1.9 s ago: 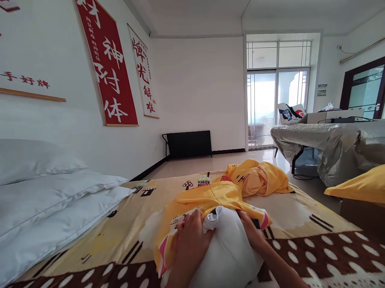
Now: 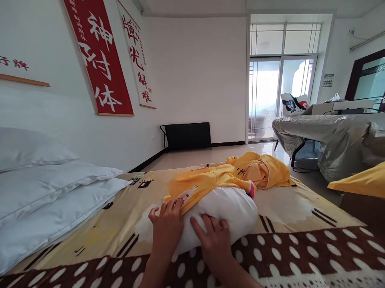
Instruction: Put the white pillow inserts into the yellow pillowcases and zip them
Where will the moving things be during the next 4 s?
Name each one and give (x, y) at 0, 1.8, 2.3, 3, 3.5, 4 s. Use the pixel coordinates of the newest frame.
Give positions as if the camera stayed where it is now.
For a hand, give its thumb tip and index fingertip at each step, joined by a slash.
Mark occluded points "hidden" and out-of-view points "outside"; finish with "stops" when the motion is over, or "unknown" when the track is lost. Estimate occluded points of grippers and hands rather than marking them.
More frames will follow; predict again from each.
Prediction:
white pillow insert: (205, 218) (271, 280) (244, 212) (241, 191) (226, 221) (227, 260)
yellow rabbit-print pillowcase: (202, 182) (176, 247) (215, 224) (208, 224) (235, 220) (211, 249)
left hand: (175, 214)/(184, 201) (224, 218)/(246, 199) (177, 168)/(183, 161) (164, 158)/(166, 161) (174, 201)/(182, 197) (181, 284)/(199, 269)

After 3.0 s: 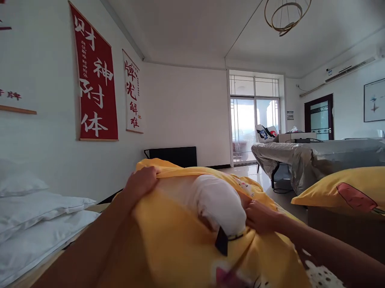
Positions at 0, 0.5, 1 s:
white pillow insert: (214, 206) (203, 236) (201, 269)
yellow rabbit-print pillowcase: (186, 236) (211, 234) (187, 254)
left hand: (155, 182)/(157, 185) (159, 223)/(166, 219) outside/(177, 280)
right hand: (244, 209)/(250, 214) (232, 208)/(246, 217) (248, 235)/(254, 246)

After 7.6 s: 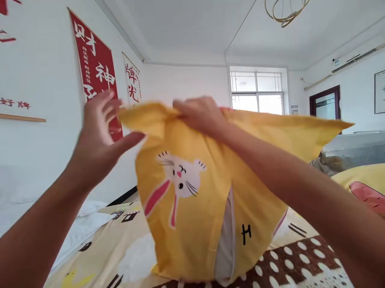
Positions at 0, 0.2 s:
white pillow insert: (225, 236) (228, 244)
yellow rabbit-print pillowcase: (208, 188) (214, 202)
left hand: (145, 133)/(108, 92) (186, 148)/(184, 119)
right hand: (184, 111)/(182, 110) (178, 137)/(180, 135)

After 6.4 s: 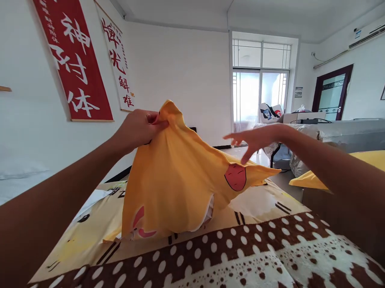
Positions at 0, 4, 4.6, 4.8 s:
white pillow insert: hidden (201, 198) (193, 229) (193, 229)
yellow rabbit-print pillowcase: hidden (212, 239) (216, 255) (214, 257)
right hand: (239, 163)/(223, 140) (280, 194)/(278, 200) (266, 208)/(265, 205) (226, 198)/(225, 191)

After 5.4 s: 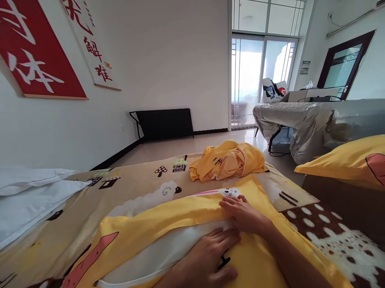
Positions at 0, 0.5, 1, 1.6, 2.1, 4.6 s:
white pillow insert: (168, 252) (167, 240) (179, 245) (167, 256) (164, 262) (163, 269)
yellow rabbit-print pillowcase: (208, 244) (212, 240) (212, 235) (212, 246) (212, 250) (209, 247)
left hand: (237, 277)/(245, 240) (254, 236)/(250, 234) (246, 215)/(249, 216) (251, 221)/(257, 216) (251, 211)/(255, 204) (261, 207)/(264, 209)
right hand: (234, 217)/(219, 207) (251, 200)/(244, 201) (253, 194)/(245, 192) (254, 196)/(248, 194) (247, 194)/(241, 190) (259, 194)/(250, 189)

